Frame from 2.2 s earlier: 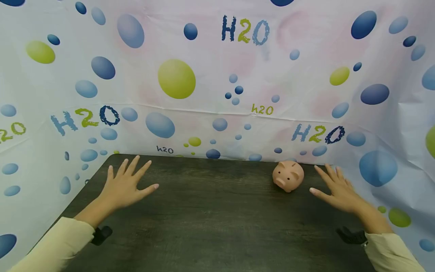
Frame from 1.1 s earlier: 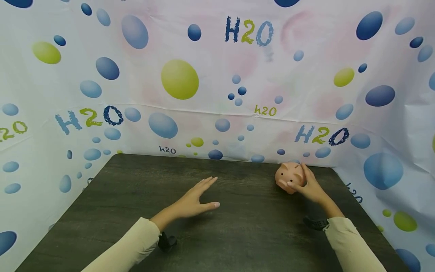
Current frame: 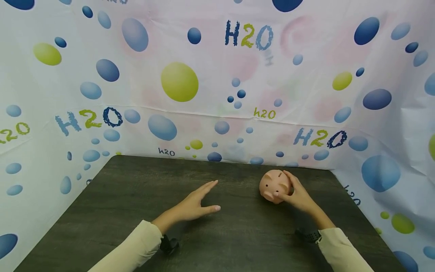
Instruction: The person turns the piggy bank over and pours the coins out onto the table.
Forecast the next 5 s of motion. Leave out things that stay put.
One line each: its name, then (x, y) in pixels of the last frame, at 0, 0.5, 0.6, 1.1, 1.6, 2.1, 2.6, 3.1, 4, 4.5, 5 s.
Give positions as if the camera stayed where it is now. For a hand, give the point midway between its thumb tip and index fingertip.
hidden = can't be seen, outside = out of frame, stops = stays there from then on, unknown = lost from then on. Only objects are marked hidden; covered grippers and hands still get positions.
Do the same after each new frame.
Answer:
pink piggy bank: (275, 186) (258, 192) (254, 193) (240, 201) (233, 204) (230, 206) (229, 206) (231, 203) (227, 199) (227, 197) (229, 193)
round black stopper: hidden hidden hidden hidden hidden hidden hidden hidden (227, 213) (228, 208) (232, 202)
right hand: (280, 182) (261, 190) (258, 192) (245, 199) (237, 202) (234, 203) (235, 198) (237, 196) (239, 194) (236, 197) (240, 194)

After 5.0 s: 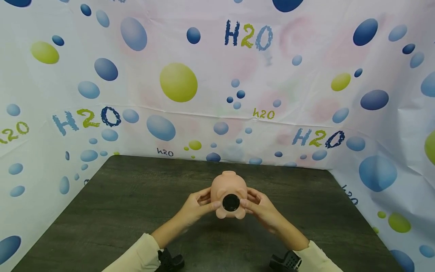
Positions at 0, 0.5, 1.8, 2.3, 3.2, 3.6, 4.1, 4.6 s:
pink piggy bank: (228, 193) (227, 194) (226, 192) (225, 191) stops
round black stopper: (231, 202) (229, 202) (228, 198) (228, 197) (231, 197) stops
right hand: (240, 195) (238, 194) (242, 190) (242, 187) (233, 196) stops

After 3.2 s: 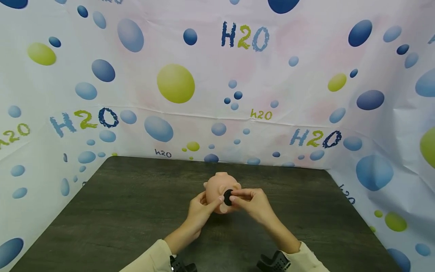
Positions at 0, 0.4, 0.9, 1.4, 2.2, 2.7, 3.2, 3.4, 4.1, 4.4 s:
pink piggy bank: (222, 191) (220, 190) (219, 188) (221, 190) (222, 192) (222, 193) (222, 193) (221, 194) (213, 197) (212, 197)
round black stopper: (228, 197) (229, 196) (229, 194) (229, 195) (228, 197) (228, 198) (228, 197) (234, 192) (262, 209) (264, 213)
left hand: (217, 193) (216, 192) (215, 191) (216, 192) (218, 193) (217, 194) (216, 195) (215, 195) (206, 197) (205, 197)
right hand: (231, 197) (228, 196) (228, 194) (229, 197) (227, 199) (227, 201) (228, 198) (234, 195) (261, 210) (264, 215)

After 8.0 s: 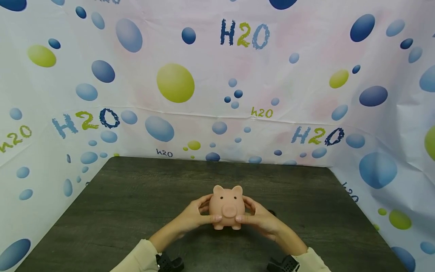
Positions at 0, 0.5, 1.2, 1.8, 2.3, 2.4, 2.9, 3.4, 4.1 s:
pink piggy bank: (227, 207) (228, 208) (227, 209) (228, 206) (227, 207) (227, 207) (230, 188) (226, 205) (227, 200)
left hand: (217, 204) (218, 205) (218, 210) (218, 202) (219, 201) (220, 201) (219, 187) (216, 204) (217, 196)
right hand: (235, 205) (235, 206) (234, 210) (236, 205) (234, 204) (234, 205) (239, 189) (234, 205) (237, 198)

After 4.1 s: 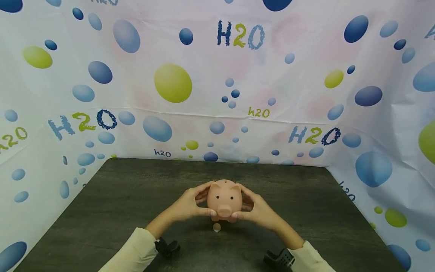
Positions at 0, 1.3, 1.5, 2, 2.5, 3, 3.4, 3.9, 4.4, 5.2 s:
pink piggy bank: (224, 200) (223, 207) (222, 209) (223, 197) (222, 205) (224, 203) (223, 205) (223, 208) (223, 184) (218, 205)
left hand: (214, 196) (216, 199) (214, 203) (216, 189) (213, 203) (214, 201) (214, 197) (215, 200) (213, 176) (209, 203)
right hand: (234, 198) (231, 203) (230, 205) (233, 194) (232, 203) (233, 202) (233, 201) (231, 203) (234, 180) (227, 205)

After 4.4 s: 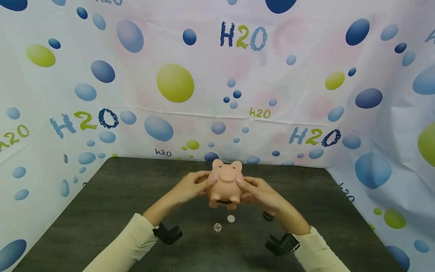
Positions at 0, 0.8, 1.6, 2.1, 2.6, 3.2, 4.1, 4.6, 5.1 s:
pink piggy bank: (225, 184) (220, 205) (222, 204) (223, 205) (223, 178) (220, 203) (223, 210) (230, 173) (224, 202)
left hand: (215, 176) (210, 203) (213, 196) (214, 195) (210, 183) (210, 202) (216, 201) (218, 174) (214, 201)
right hand: (235, 180) (228, 204) (232, 200) (232, 199) (234, 182) (230, 202) (232, 203) unknown

